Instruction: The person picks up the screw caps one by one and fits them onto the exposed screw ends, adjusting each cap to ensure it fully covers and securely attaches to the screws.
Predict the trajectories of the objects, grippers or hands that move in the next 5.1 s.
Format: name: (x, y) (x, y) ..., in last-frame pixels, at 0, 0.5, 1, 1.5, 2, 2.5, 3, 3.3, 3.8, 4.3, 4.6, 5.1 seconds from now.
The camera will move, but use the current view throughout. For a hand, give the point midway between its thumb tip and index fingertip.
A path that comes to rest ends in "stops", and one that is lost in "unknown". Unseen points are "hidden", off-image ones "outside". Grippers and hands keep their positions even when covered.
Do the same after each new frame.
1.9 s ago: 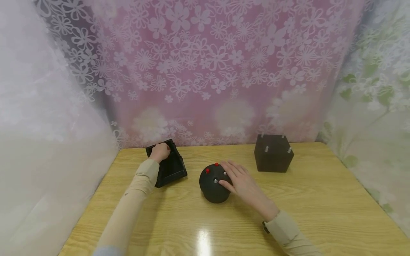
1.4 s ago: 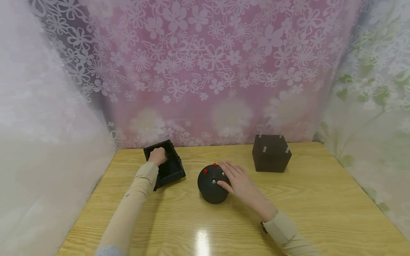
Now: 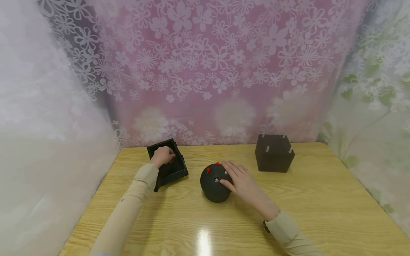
red screw cap: (173, 157) (173, 161) (176, 162) (179, 163) (189, 166) (198, 164) (212, 161) (219, 162) (225, 168) stops
left hand: (179, 158) (179, 159) (182, 160) (186, 161) (195, 164) (205, 161) (218, 157) (224, 158) (230, 165) (231, 168) (231, 169) (226, 158)

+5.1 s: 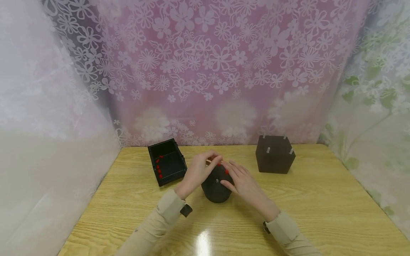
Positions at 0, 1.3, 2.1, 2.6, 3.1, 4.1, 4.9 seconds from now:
left hand: (227, 159) (182, 148) (172, 164) (173, 165) unknown

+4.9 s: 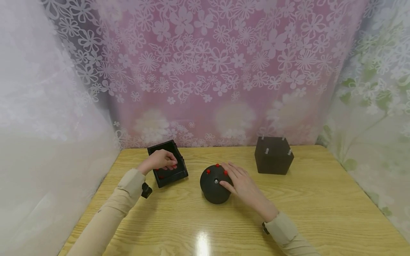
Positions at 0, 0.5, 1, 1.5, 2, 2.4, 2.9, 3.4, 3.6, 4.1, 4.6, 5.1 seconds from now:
red screw cap: (174, 166) (183, 168) (195, 170) (206, 173) (215, 177) stops
left hand: (181, 164) (189, 164) (200, 168) (211, 171) (219, 176) (221, 177) (221, 177) (221, 178) (220, 175) (214, 169) (213, 175) (214, 178)

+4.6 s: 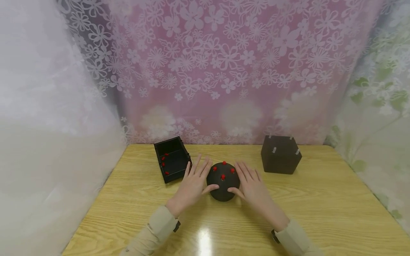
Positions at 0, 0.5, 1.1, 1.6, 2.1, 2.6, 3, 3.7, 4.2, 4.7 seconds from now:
black cylinder with screws: (223, 181) (223, 182) (224, 179) (224, 174) (223, 169) (222, 164) (222, 160) (223, 156) stops
red screw cap: (233, 170) (233, 170) (232, 168) (232, 162) (231, 157) (230, 152) (230, 148) (231, 145) stops
red screw cap: (223, 177) (223, 177) (223, 174) (223, 169) (223, 164) (222, 159) (223, 154) (223, 150) stops
left hand: (220, 173) (220, 176) (221, 173) (221, 169) (220, 164) (220, 158) (221, 154) unknown
right hand: (235, 175) (237, 177) (236, 174) (236, 170) (235, 165) (234, 159) (234, 155) (234, 151) (235, 150) (242, 154)

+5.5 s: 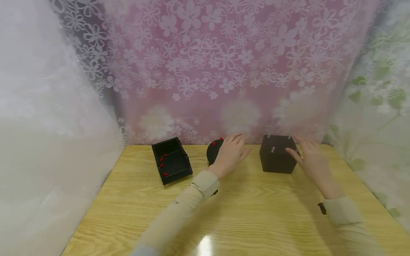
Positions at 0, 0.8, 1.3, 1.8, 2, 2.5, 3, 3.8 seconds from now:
black cube with screws: (279, 154) (280, 154) (280, 154) (280, 155) (279, 156) (277, 159) (277, 160) (275, 165)
left hand: (255, 142) (277, 148) stops
right hand: (292, 142) (294, 151) (294, 152) (294, 153) (293, 154) (291, 157) (289, 159) (286, 164)

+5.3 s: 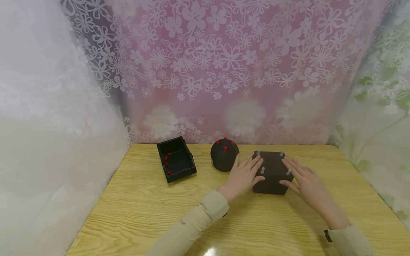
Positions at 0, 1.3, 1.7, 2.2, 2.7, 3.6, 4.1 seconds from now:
black cube with screws: (272, 172) (259, 177) (255, 178) (250, 180) (244, 180) (235, 180) (230, 180)
left hand: (268, 168) (254, 174) (251, 175) unknown
right hand: (284, 172) (272, 177) (270, 178) (264, 179) (259, 179) (249, 179) (244, 179)

